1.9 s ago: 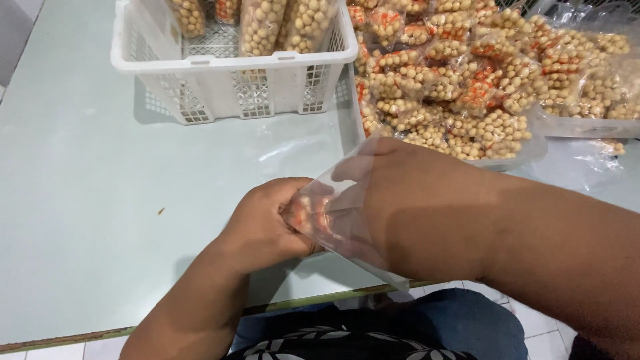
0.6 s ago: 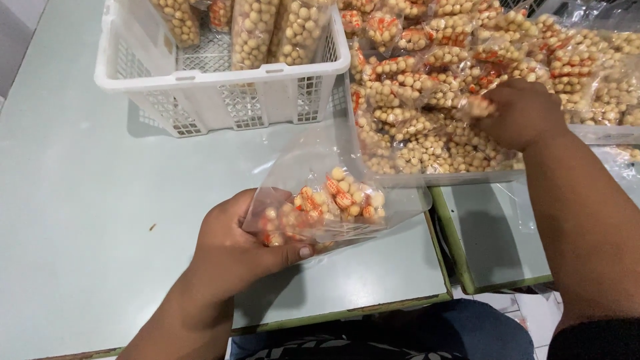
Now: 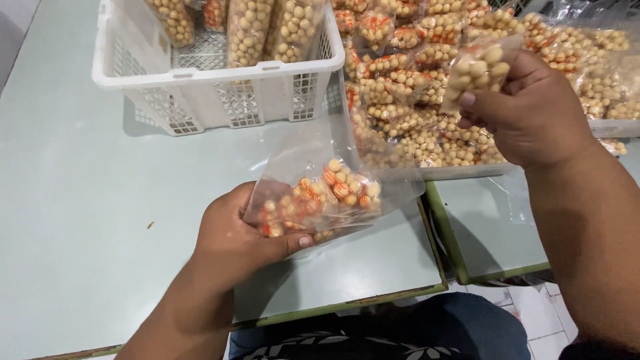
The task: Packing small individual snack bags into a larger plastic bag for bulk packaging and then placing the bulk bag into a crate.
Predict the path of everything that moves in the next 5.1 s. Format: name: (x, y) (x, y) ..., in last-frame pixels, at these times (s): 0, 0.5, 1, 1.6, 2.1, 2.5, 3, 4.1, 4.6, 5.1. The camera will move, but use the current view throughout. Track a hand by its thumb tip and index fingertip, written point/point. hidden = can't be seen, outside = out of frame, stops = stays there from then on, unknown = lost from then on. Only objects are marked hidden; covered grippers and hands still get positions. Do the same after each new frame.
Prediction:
large clear plastic bag: (322, 192) (321, 196) (322, 204) (315, 219) (307, 223) (306, 216) (285, 181) (307, 175) (305, 169) (302, 174)
small packet of round snacks: (478, 72) (450, 130) (401, 154) (307, 226) (306, 230) (298, 224) hidden hidden hidden hidden
left hand: (309, 242)/(292, 201) (309, 240)/(293, 198) (312, 250)/(298, 208) (313, 264)/(309, 209) (310, 281)/(309, 215) (295, 244)/(304, 216) (265, 186)/(277, 159) (279, 189)/(285, 155) (287, 198)/(292, 164) (282, 215)/(275, 176)
right hand: (462, 100)/(466, 65) (444, 165)/(446, 111) (408, 191)/(409, 131) (351, 224)/(316, 222) (360, 222)/(316, 218) (323, 225)/(291, 230) (400, 145)/(408, 99) (350, 227)/(325, 202) (414, 103)/(434, 63) (426, 93)/(433, 96)

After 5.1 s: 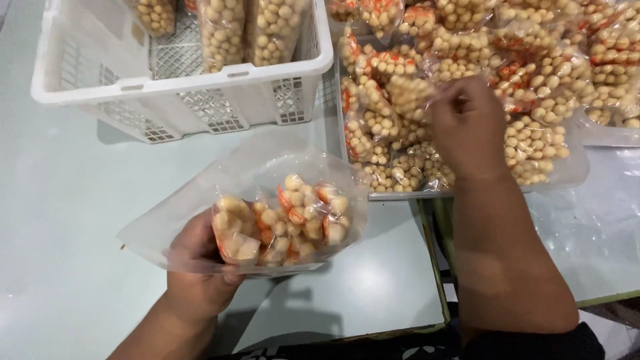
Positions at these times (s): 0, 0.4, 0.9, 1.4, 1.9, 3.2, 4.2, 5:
large clear plastic bag: (270, 210) (273, 214) (270, 210) (277, 214) (291, 213) (268, 251) (248, 269) (227, 278)
small packet of round snacks: (412, 97) (441, 102) (478, 77) (534, 74) (483, 179) (212, 275) (225, 278) (193, 286)
left hand: (237, 269)/(241, 210) (240, 274)/(247, 210) (240, 273)/(249, 212) (243, 277)/(253, 211) (250, 275)/(253, 208) (260, 284)/(263, 232) (245, 313)/(249, 236) (219, 305)/(241, 252)
right hand: (436, 99)/(443, 104) (502, 64)/(490, 71) (491, 79)/(514, 57) (544, 77)/(574, 43) (438, 170)/(468, 148) (256, 268)/(202, 266) (263, 284)/(258, 274) (220, 283)/(195, 259)

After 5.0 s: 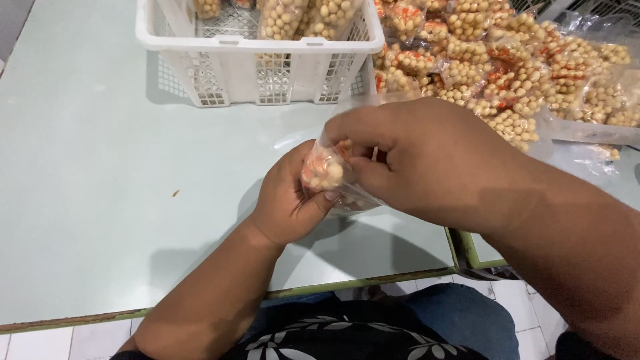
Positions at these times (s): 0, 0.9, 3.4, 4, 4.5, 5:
large clear plastic bag: (335, 175) (323, 183) (321, 175) (349, 155) (347, 162) (338, 152)
small packet of round snacks: (325, 168) (315, 186) (317, 183) hidden hidden hidden
left hand: (338, 188)/(340, 161) (336, 209)/(327, 164) (346, 208)/(326, 151) (316, 171)/(292, 121) (339, 204)/(308, 141) (306, 134)/(333, 109)
right hand: (352, 161)/(327, 148) (329, 206)/(357, 213) (348, 188)/(360, 197) (451, 136)/(347, 118) (402, 151)/(354, 101) (392, 160)/(363, 109)

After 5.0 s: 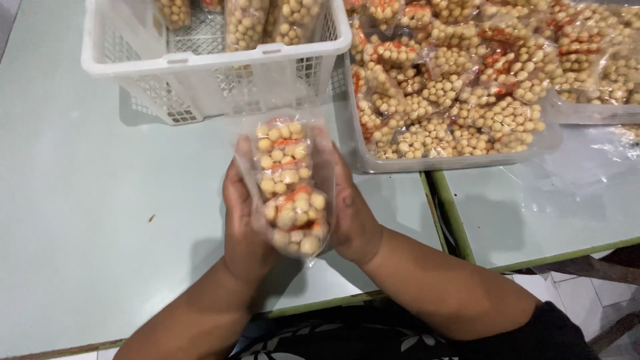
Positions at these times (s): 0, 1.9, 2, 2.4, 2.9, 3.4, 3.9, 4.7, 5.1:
large clear plastic bag: (287, 182) (297, 196) (297, 197) (301, 179) (297, 179) (281, 140) (293, 141) (298, 140) (298, 140)
small packet of round snacks: hidden hidden hidden hidden hidden hidden hidden (387, 129) (398, 109)
left hand: (248, 166)/(284, 131) (277, 212)/(272, 176) (278, 212)/(273, 176) (282, 220)/(276, 180) (287, 223)/(281, 181) (327, 213)/(316, 153) (331, 218)/(320, 152) (328, 218)/(303, 149) (327, 220)/(303, 148)
right hand: (336, 194)/(316, 129) (338, 207)/(335, 135) (341, 226)/(338, 136) (362, 264)/(327, 141) (355, 259)/(330, 131) (325, 246)/(324, 140) (390, 135)/(383, 123) (374, 132)/(388, 128) (404, 114)/(435, 95)

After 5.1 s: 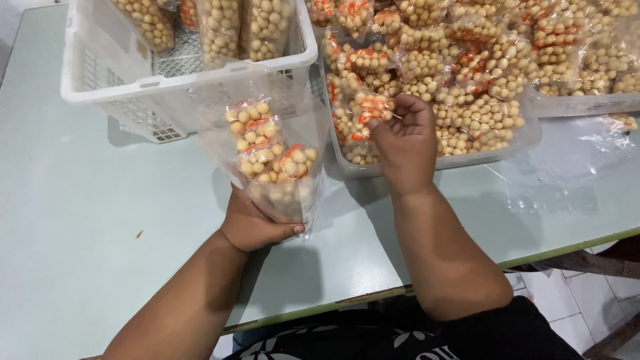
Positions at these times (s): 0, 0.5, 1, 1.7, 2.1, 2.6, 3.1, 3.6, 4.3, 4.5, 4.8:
large clear plastic bag: (270, 152) (307, 170) (308, 178) (313, 180) (322, 178) (314, 181) (309, 182) (320, 172) (311, 167) stops
small packet of round snacks: (368, 115) (404, 106) (307, 141) (293, 151) (310, 168) (296, 158) (288, 158) (314, 151) (301, 150) stops
small packet of round snacks: hidden hidden hidden hidden hidden hidden hidden hidden (413, 70) (415, 81) (420, 82)
left hand: (303, 229)/(276, 160) (309, 256)/(287, 160) (307, 256)/(287, 158) (305, 256)/(286, 157) (309, 255)/(285, 155) (311, 252)/(279, 155) (308, 253)/(280, 155) (307, 253)/(285, 153) (308, 265)/(293, 152) stops
right hand: (374, 120)/(403, 99) (433, 121)/(419, 92) (322, 179)/(316, 107) (289, 170)/(305, 141) (333, 216)/(325, 173) (308, 178)/(315, 177) (324, 175)/(319, 190) (397, 0)/(404, 16) (411, 100)/(432, 63) (437, 80)/(437, 76) (441, 72)/(447, 68)

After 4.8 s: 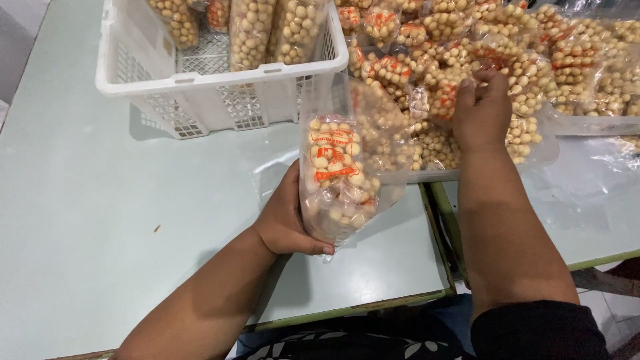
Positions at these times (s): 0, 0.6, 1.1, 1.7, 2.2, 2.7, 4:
small packet of round snacks: (445, 92) (479, 87) (488, 82) (491, 82) (485, 94) (355, 120) (343, 162)
left hand: (336, 263)/(326, 155) (331, 253)/(328, 152) (330, 252)/(328, 152) (328, 253)/(325, 151) (330, 252)/(327, 151) (330, 256)/(330, 152) (332, 253)/(313, 153)
right hand: (467, 83)/(473, 80) (477, 83)/(498, 79) (483, 78)/(512, 71) (503, 74)/(494, 83) (513, 89)/(545, 60) (373, 138)/(376, 83) (346, 250)/(352, 202)

